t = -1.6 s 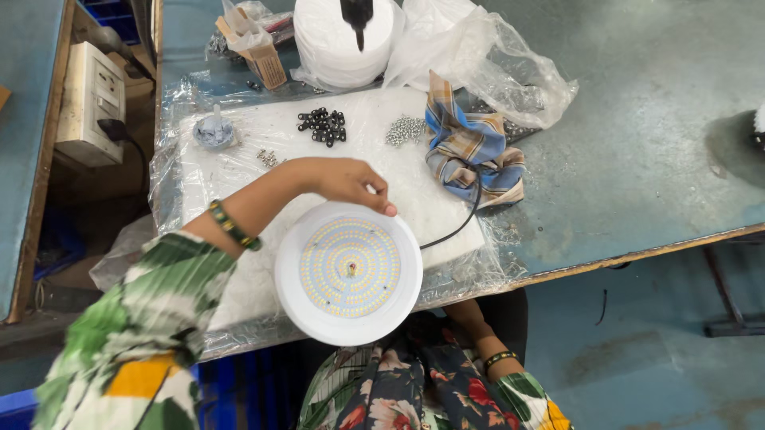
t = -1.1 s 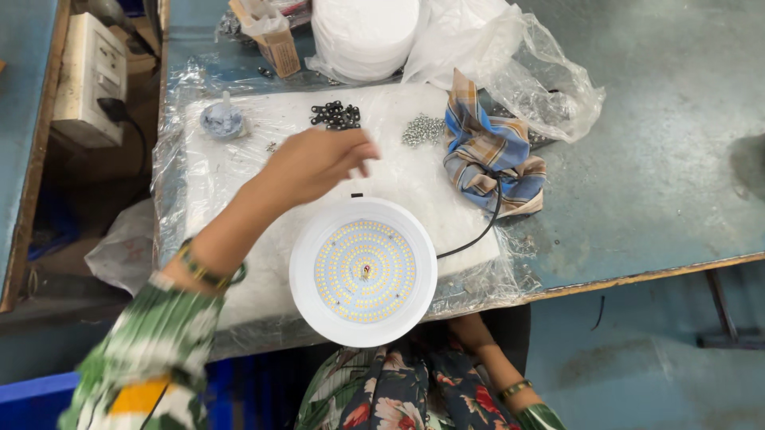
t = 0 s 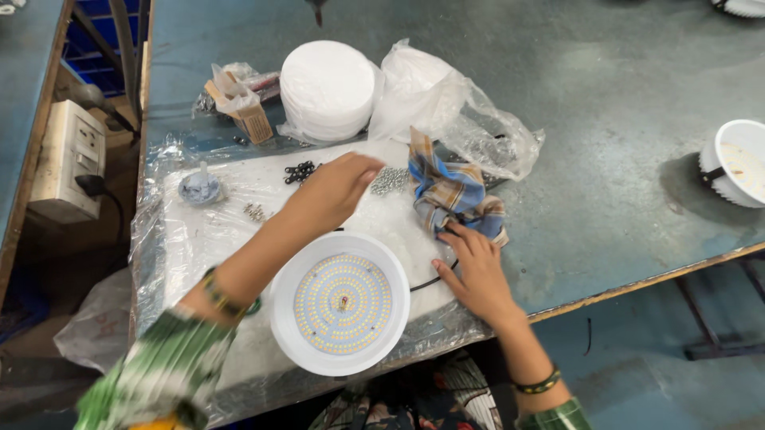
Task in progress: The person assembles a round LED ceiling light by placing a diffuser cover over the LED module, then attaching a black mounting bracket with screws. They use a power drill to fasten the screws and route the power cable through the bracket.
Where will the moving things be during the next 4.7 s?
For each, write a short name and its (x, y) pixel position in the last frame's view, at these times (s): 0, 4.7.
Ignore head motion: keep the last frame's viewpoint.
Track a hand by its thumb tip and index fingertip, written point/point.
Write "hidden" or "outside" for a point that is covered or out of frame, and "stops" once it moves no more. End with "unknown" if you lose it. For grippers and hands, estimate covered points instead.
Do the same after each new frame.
thin white wrapping sheet: (412, 93) (427, 159)
left hand: (373, 175)/(379, 166) (398, 137)/(402, 134)
right hand: (435, 265)/(444, 233) (450, 222)/(478, 191)

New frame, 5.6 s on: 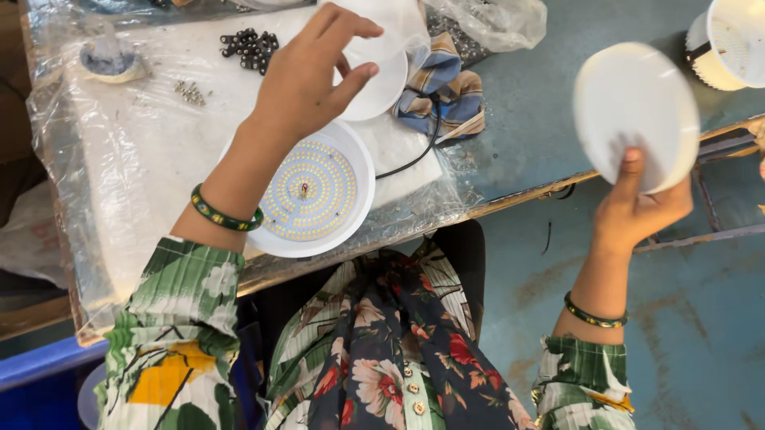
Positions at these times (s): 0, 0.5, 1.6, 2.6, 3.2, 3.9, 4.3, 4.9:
round white diffuser cover: (636, 117) (541, 81) (333, 68) (339, 93) (303, 105) (296, 116) (301, 114) (302, 117)
left hand: (371, 71)/(370, 36) (321, 81)/(304, 38) (219, 81)/(272, 57) (248, 98)/(267, 42) (222, 117)/(239, 58) (231, 119)/(244, 83) (237, 122)/(251, 92) (240, 124)/(253, 94)
right hand: (626, 148)/(637, 140) (555, 105)/(572, 96) (438, 58)/(388, 33) (429, 104)/(389, 48) (376, 118)/(345, 71) (355, 130)/(332, 88) stops

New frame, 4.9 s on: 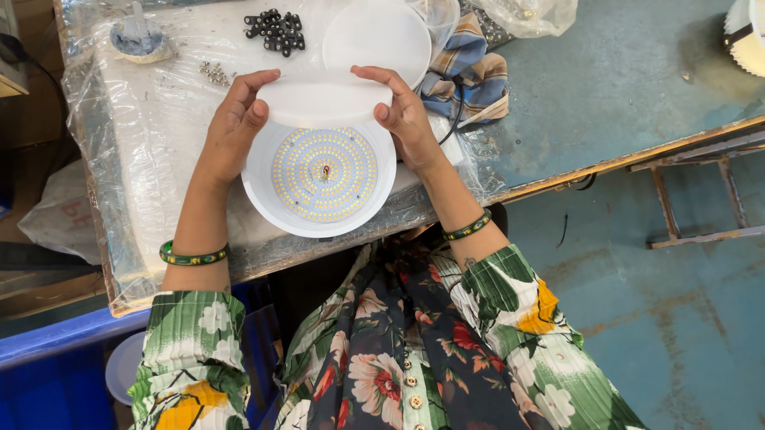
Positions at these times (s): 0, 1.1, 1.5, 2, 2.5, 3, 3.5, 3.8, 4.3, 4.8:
left hand: (263, 104)/(275, 75) (265, 112)/(277, 77) (267, 113)/(278, 78) (263, 117)/(273, 74) (260, 124)/(263, 67) (262, 126)/(263, 67) (264, 127)/(264, 67) (265, 128)/(263, 67) (264, 127)/(267, 69) (266, 127)/(271, 70)
right hand: (381, 113)/(358, 73) (382, 119)/(362, 78) (383, 121)/(362, 79) (380, 131)/(360, 82) (377, 141)/(357, 88) stops

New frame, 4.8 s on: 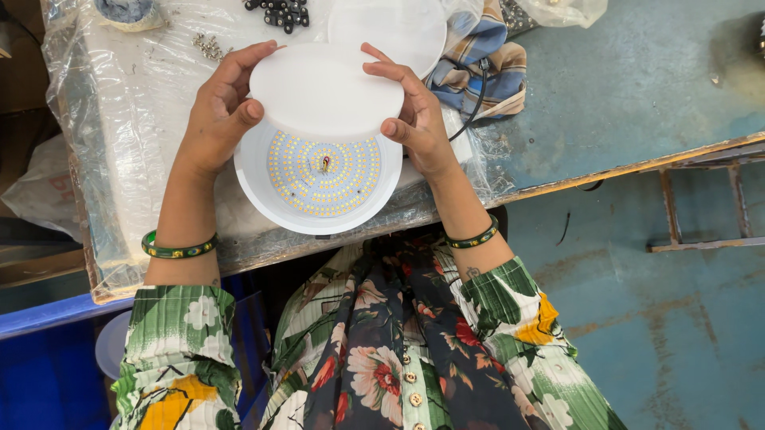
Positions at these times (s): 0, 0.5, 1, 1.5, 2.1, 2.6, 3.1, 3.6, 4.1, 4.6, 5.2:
round white diffuser cover: (325, 92) (326, 92) (326, 91) (326, 90) (327, 92) (327, 92) (328, 90) (323, 84) (312, 102) (308, 108) (330, 93)
right hand: (385, 130)/(367, 69) (385, 130)/(367, 69) (384, 131)/(368, 69) (385, 132)/(369, 70) (386, 132)/(370, 70) (386, 132)/(370, 71) (386, 130)/(370, 70) (378, 110)/(363, 64) (362, 143)/(350, 76) (361, 156)/(350, 92) (403, 113)/(373, 62)

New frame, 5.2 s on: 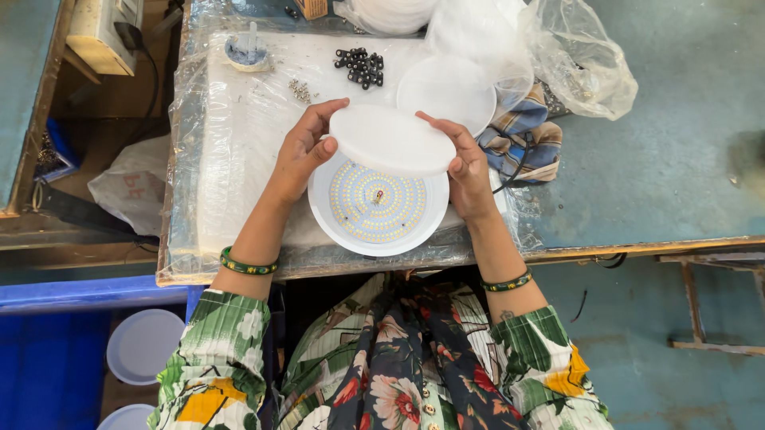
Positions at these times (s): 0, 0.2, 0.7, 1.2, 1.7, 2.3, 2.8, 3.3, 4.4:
round white diffuser cover: (392, 140) (394, 141) (379, 134) (354, 170) (349, 175) (348, 176) (361, 178) (370, 163) (400, 152)
left hand: (335, 141)/(344, 104) (337, 144)/(345, 105) (315, 124)/(327, 102) (312, 124)/(324, 119) (305, 123)/(318, 122) (304, 125)/(315, 123) (318, 128)/(329, 124) (325, 128)/(336, 115) (313, 142)/(341, 117)
right hand: (453, 164)/(430, 121) (458, 163)/(436, 114) (436, 154)/(435, 120) (423, 320)/(422, 310) (414, 253)/(418, 238) (426, 276)/(428, 262) (434, 231)/(440, 196) (411, 213)/(426, 162) (468, 144)/(450, 118)

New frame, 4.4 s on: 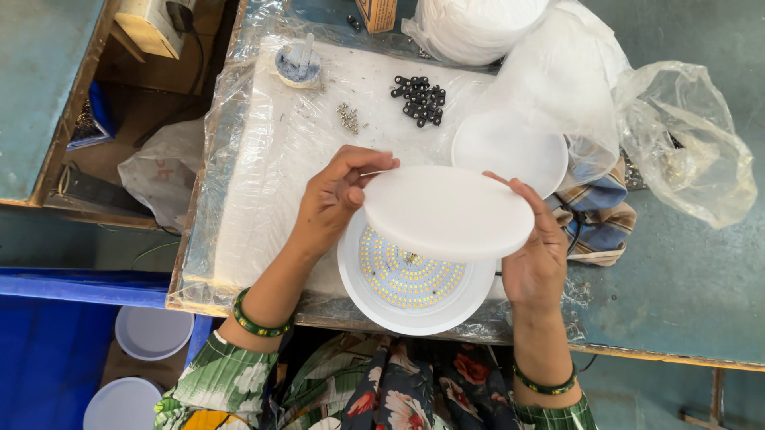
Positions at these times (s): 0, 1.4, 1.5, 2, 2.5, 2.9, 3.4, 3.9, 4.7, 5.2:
round white diffuser cover: (447, 213) (442, 196) (442, 199) (431, 248) (423, 252) (418, 255) (416, 256) (416, 258) (415, 270) (414, 264)
left hand: (354, 194)/(388, 157) (392, 232)/(390, 154) (394, 238)/(394, 151) (366, 301)/(377, 219) (365, 296)/(369, 226) (360, 297)/(364, 231) (364, 293)/(362, 245) (372, 312)/(388, 239) (390, 277)/(409, 230) (382, 280)/(413, 221)
right hand: (527, 219)/(510, 179) (497, 254)/(504, 168) (486, 266)/(503, 171) (454, 333)/(479, 225) (446, 335)/(466, 231) (447, 327)/(464, 234) (444, 319)/(461, 235) (436, 325)/(444, 249) (435, 328)/(431, 250) (430, 319)/(423, 241)

